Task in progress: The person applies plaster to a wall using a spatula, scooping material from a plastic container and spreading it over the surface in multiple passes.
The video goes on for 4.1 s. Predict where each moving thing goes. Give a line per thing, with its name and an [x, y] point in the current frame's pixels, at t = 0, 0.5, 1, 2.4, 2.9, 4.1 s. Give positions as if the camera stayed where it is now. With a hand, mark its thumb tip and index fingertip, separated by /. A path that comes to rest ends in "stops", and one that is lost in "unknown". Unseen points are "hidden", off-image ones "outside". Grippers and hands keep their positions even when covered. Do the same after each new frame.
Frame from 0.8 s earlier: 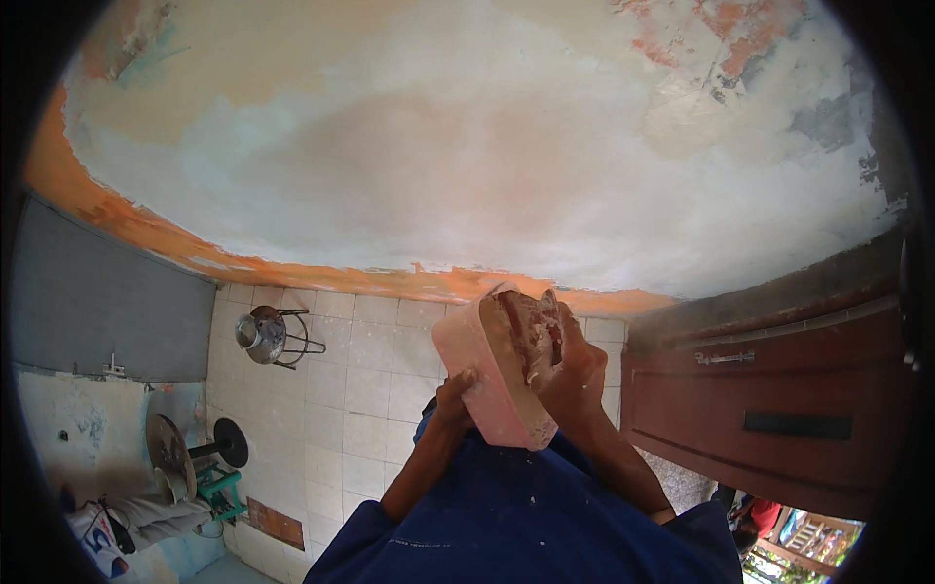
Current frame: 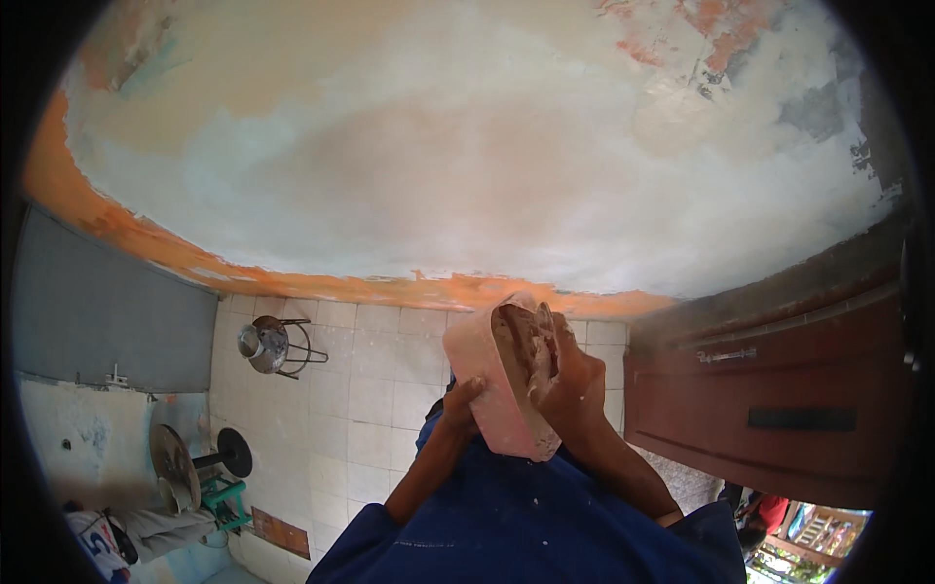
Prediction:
plaster-covered spatula: [533, 343] [516, 362] [547, 358] [559, 363] [564, 364] [529, 362]
left hand: [472, 380]/[508, 347] [432, 367]/[478, 332] [432, 355]/[478, 327] [438, 344]/[487, 321] [438, 344]/[486, 317] [433, 352]/[478, 326]
right hand: [538, 354]/[553, 313] [528, 379]/[532, 333] [556, 369]/[564, 319] [578, 384]/[597, 359] [578, 376]/[586, 355] [542, 377]/[542, 352]

